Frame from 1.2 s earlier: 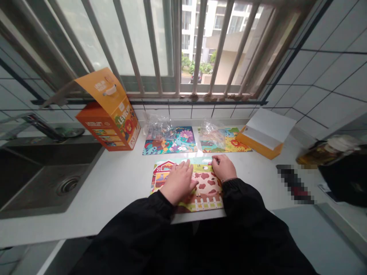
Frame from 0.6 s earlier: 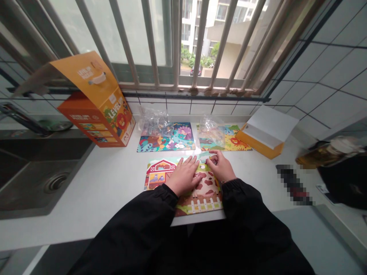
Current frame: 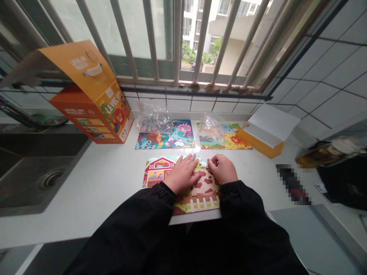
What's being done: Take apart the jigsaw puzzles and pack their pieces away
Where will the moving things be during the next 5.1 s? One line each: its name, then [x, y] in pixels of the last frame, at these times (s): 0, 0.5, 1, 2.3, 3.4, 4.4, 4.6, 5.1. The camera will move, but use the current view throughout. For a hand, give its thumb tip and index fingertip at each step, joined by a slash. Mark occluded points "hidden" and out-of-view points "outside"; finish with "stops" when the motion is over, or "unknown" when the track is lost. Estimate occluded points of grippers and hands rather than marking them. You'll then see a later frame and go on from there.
bunch of farm jigsaw pieces: [206, 162] [206, 162] [209, 160] [210, 163] [217, 160] [209, 165] [208, 166] [206, 163]
left hand: [200, 175]/[200, 162] [201, 174]/[200, 162] [201, 175]/[200, 162] [207, 186]/[205, 178] [209, 180]/[216, 176] [209, 173]/[206, 173] [208, 175]/[206, 176] [204, 168]/[202, 171]
right hand: [209, 160]/[212, 164] [205, 163]/[209, 162] [210, 159]/[211, 154] [211, 158]/[210, 155] [223, 152]/[224, 149] [213, 159]/[211, 156] stops

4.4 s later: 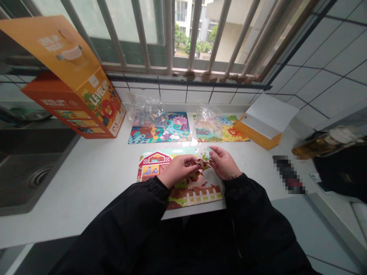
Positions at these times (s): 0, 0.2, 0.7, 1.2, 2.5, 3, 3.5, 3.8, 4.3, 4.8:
bunch of farm jigsaw pieces: [204, 158] [203, 159] [201, 157] [202, 155] [190, 164] [193, 175] [192, 173] [195, 172] [190, 165] [190, 165]
left hand: [204, 166]/[202, 166] [204, 169]/[202, 169] [200, 162]/[198, 165] [199, 161]/[198, 157] [197, 155]/[198, 160] [204, 172]/[204, 181] [201, 161]/[205, 175] [202, 165]/[205, 173] [203, 164]/[201, 171] [202, 163]/[201, 170]
right hand: [209, 152]/[207, 150] [209, 152]/[207, 150] [206, 152]/[208, 150] [206, 152]/[206, 148] [210, 178]/[208, 169] [219, 198]/[216, 188] [207, 190]/[211, 184] [197, 175]/[201, 173] [207, 194]/[210, 195] [201, 195]/[206, 197]

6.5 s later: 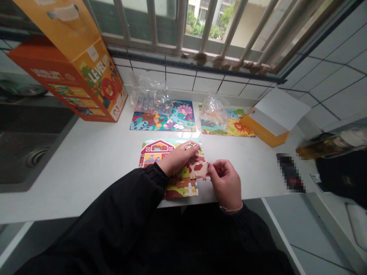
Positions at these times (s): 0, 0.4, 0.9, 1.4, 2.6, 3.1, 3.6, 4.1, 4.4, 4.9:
bunch of farm jigsaw pieces: [190, 147] [192, 153] [193, 161] [193, 151] [189, 150] [188, 150] [187, 154] [183, 152] stops
left hand: [202, 145]/[199, 151] [202, 145]/[200, 151] [205, 150]/[202, 162] [204, 155]/[204, 153] [195, 144]/[195, 143] [194, 143]/[193, 142] [193, 149]/[194, 150] [189, 145]/[188, 147] stops
right hand: [209, 164]/[212, 167] [201, 170]/[203, 169] [210, 170]/[211, 169] [206, 160]/[200, 153] [198, 159]/[199, 159] [198, 160]/[196, 161] [201, 158]/[201, 158] [195, 160]/[197, 150] [192, 162]/[190, 152] [196, 158]/[196, 153]

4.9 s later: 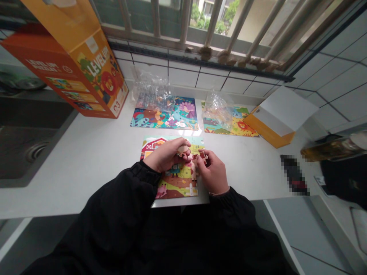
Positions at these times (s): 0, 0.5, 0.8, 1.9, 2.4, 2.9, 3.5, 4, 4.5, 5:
bunch of farm jigsaw pieces: [183, 151] [184, 151] [184, 152] [184, 151] [184, 149] [184, 150] [184, 140] [185, 141] [181, 138] [170, 135]
left hand: [190, 146]/[190, 147] [191, 146]/[190, 149] [191, 146]/[190, 148] [192, 139]/[190, 142] [192, 140]/[188, 143] [191, 137]/[189, 140] [195, 137]/[190, 136] [194, 139]/[192, 134] [192, 138]/[188, 131] [179, 129]/[175, 127]
right hand: [198, 157]/[198, 152] [196, 160]/[194, 154] [200, 157]/[199, 156] [203, 142]/[202, 143] [195, 141]/[200, 135] [198, 136]/[200, 134] [186, 145]/[191, 142] [185, 150]/[185, 143] [191, 145]/[187, 140] [191, 143]/[188, 143]

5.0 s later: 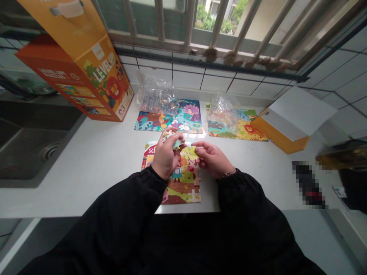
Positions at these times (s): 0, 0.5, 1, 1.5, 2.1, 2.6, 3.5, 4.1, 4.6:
small orange box with white lid: [292, 121] [292, 121] [292, 121] [292, 121] [292, 121] [288, 122] [256, 124] [245, 134] [245, 134]
bunch of farm jigsaw pieces: [173, 140] [189, 147] [185, 144] [190, 152] [264, 121] [254, 130] [233, 147] stops
left hand: [182, 134]/[178, 131] [203, 147]/[197, 146] [195, 147]/[191, 139] [203, 160]/[204, 151] [202, 143]/[200, 145] [200, 143]/[198, 148] [198, 142]/[194, 149] [183, 144]/[187, 144] [179, 146]/[181, 147]
right hand: [194, 149]/[192, 147] [193, 151]/[195, 149] [197, 146]/[197, 146] [186, 164]/[183, 146] [253, 120]/[263, 119] [283, 111]/[284, 123] [249, 156]/[245, 156] [224, 162]/[219, 154] [201, 148]/[203, 132]

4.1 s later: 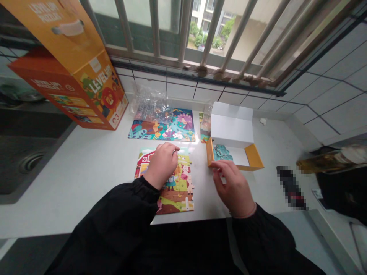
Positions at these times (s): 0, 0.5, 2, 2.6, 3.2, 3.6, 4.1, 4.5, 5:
bunch of teal-backed jigsaw pieces: [183, 154] [183, 154] [178, 156] [176, 152] [163, 145] [162, 144] [162, 144] [162, 143] [157, 146]
left hand: [177, 152]/[181, 152] [173, 154]/[176, 155] [177, 152]/[177, 157] [176, 149]/[174, 146] [163, 142]/[159, 140] [162, 143]/[160, 141] [163, 143]/[159, 140] [162, 143]/[158, 141] [159, 141]/[153, 139]
right hand: [216, 170]/[211, 162] [194, 156]/[196, 141] [188, 151]/[183, 151] [194, 160]/[192, 162] [181, 146]/[180, 145] [180, 146]/[181, 144] [175, 153]/[176, 147] [167, 158]/[171, 143] [169, 153]/[171, 150]

